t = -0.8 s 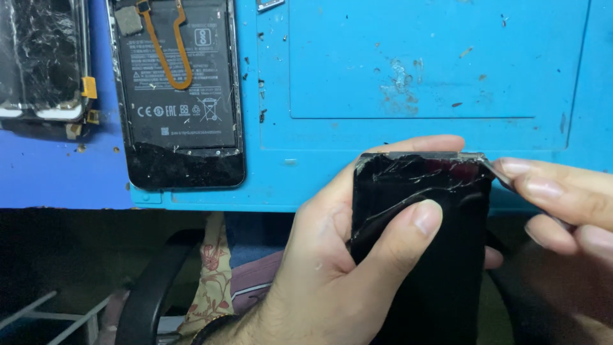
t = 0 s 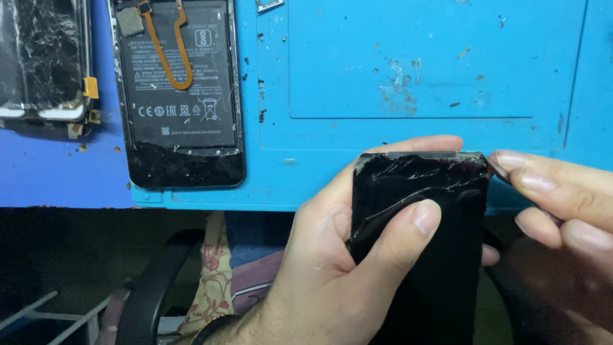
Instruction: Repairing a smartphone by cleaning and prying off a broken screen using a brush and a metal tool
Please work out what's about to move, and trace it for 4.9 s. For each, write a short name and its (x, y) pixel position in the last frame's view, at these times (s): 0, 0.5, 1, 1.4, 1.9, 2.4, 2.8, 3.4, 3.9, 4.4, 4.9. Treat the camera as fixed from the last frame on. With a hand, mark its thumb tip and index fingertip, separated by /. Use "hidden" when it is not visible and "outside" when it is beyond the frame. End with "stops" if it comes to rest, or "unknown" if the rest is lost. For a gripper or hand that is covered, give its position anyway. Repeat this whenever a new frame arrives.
right hand: (577, 231)/(529, 187) (588, 224)/(521, 188) (596, 222)/(531, 189) (587, 227)/(532, 181) (607, 218)/(531, 188) (601, 215)/(534, 186) (595, 212)/(534, 186) (573, 209)/(542, 191) (593, 221)/(531, 180) (595, 221)/(530, 187) (594, 215)/(530, 187)

